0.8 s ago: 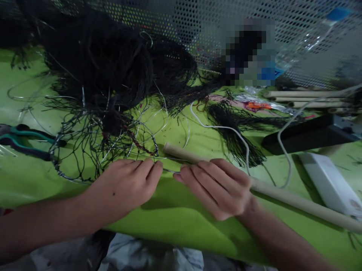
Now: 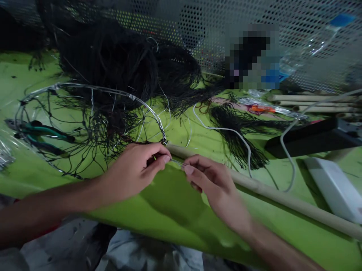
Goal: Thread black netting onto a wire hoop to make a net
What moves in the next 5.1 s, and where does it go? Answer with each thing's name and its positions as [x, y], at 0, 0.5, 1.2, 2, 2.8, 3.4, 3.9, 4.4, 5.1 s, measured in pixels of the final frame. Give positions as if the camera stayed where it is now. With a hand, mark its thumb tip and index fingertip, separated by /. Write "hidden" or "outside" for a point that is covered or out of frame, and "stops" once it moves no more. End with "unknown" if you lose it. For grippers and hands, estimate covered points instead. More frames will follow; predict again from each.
wire hoop with black netting: [90, 132] [127, 146] [120, 142] [123, 148] [126, 129] [132, 119] [132, 123] [133, 123] [130, 123]
long bamboo pole: [266, 191] [266, 191] [266, 191] [266, 191] [266, 191] [264, 196] [261, 197] [259, 196] [265, 196]
left hand: [170, 157]/[169, 162] [172, 163]/[173, 172] [171, 163]/[175, 156] [144, 121]/[145, 102] [168, 114]/[166, 113] [174, 156]/[183, 144] [175, 156]/[181, 148] stops
right hand: [184, 165]/[182, 173] [186, 173]/[183, 175] [189, 159]/[186, 165] [186, 158]/[182, 166] [184, 160]/[181, 167] [182, 159]/[179, 167] [185, 161]/[183, 151] [186, 161]/[181, 151] [201, 137]/[193, 138]

